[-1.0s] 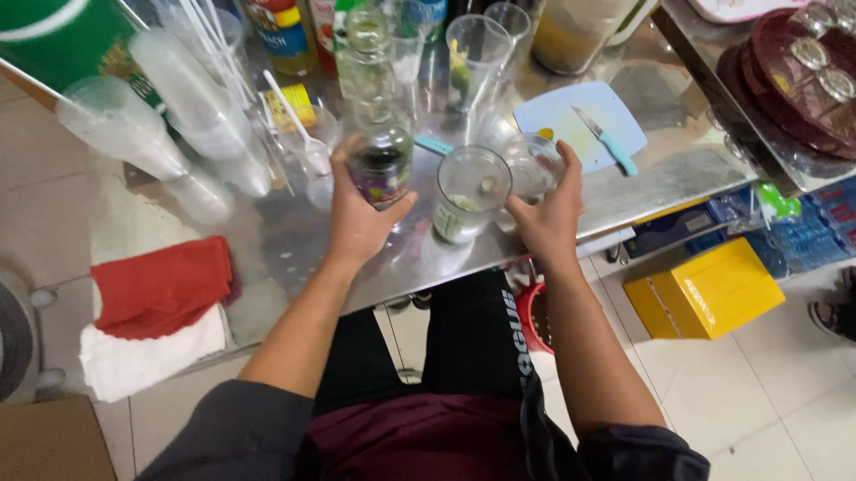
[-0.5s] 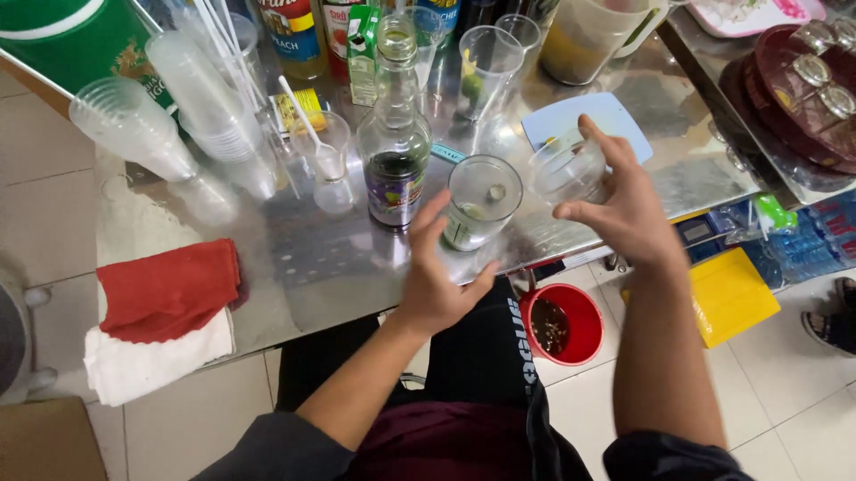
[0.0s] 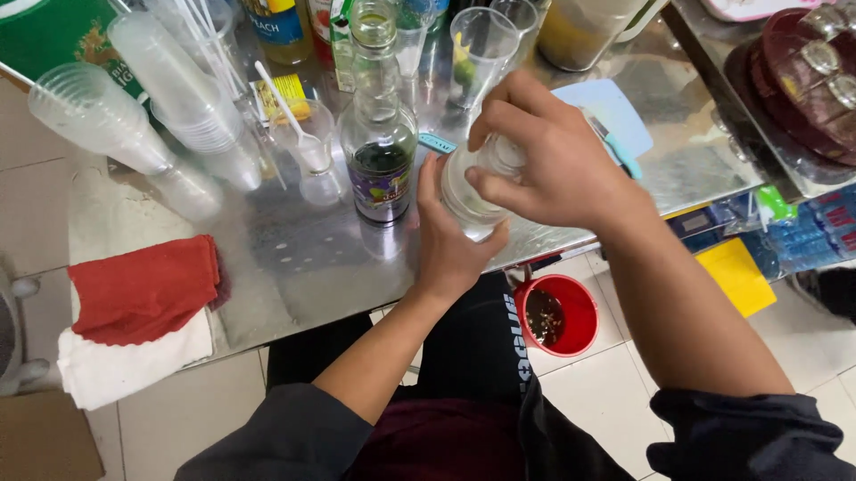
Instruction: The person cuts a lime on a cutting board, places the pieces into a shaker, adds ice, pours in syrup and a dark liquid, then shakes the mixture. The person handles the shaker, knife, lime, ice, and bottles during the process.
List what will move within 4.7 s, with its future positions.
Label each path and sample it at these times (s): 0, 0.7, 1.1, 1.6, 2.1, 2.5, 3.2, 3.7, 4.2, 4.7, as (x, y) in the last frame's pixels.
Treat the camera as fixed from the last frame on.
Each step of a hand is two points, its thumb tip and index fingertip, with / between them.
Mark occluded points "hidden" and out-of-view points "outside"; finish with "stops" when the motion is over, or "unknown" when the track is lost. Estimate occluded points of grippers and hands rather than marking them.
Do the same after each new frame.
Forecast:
black bottle cap with green logo: hidden hidden hidden hidden hidden (366, 34) (373, 18) (370, 15) (376, 26) (375, 21)
left hand: (505, 219)/(430, 160) (499, 218)/(449, 166) (501, 220)/(450, 176) (425, 222)/(311, 176) (423, 191)/(363, 134) (423, 190)/(364, 135) (418, 192)/(358, 134) (417, 192)/(354, 130) (420, 189)/(359, 132) (412, 190)/(358, 137)
right hand: (477, 178)/(476, 146) (478, 172)/(479, 151) (465, 178)/(457, 147) (565, 129)/(547, 90) (519, 115)/(508, 89) (346, 55)/outside (357, 32)/(382, 14) (350, 27)/(371, 2) (353, 35)/(376, 6) (375, 48)/outside

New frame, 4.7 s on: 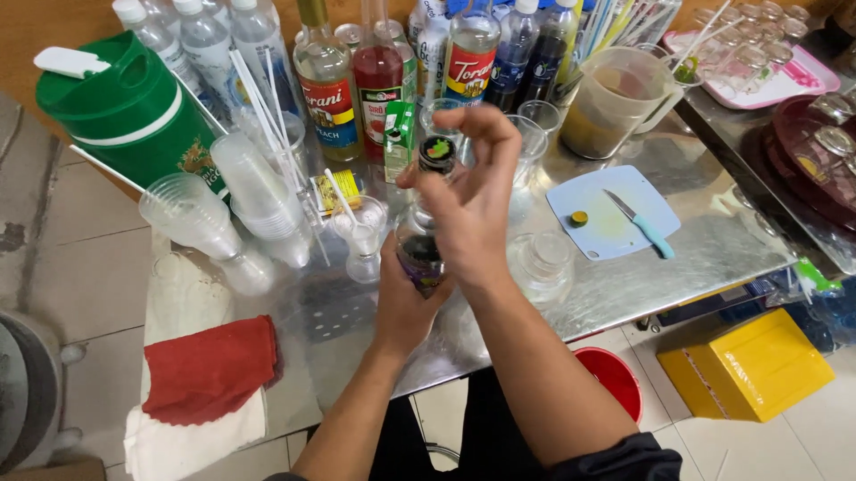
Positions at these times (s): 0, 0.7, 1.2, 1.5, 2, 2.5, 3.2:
glass syrup bottle with purple label: (423, 240) (429, 235) (427, 237) (415, 246) (470, 56) (435, 5) (429, 48)
black bottle cap with green logo: (437, 151) (440, 156) (438, 158) (428, 167) hidden hidden hidden
left hand: (456, 274)/(406, 226) (462, 275)/(404, 229) (459, 277)/(402, 231) (456, 277)/(398, 230) (417, 354)/(395, 307) (406, 340)/(391, 304) (404, 341)/(388, 307)
right hand: (436, 170)/(466, 112) (479, 155)/(431, 121) (466, 145)/(416, 148) (385, 180)/(409, 144) outside outside outside

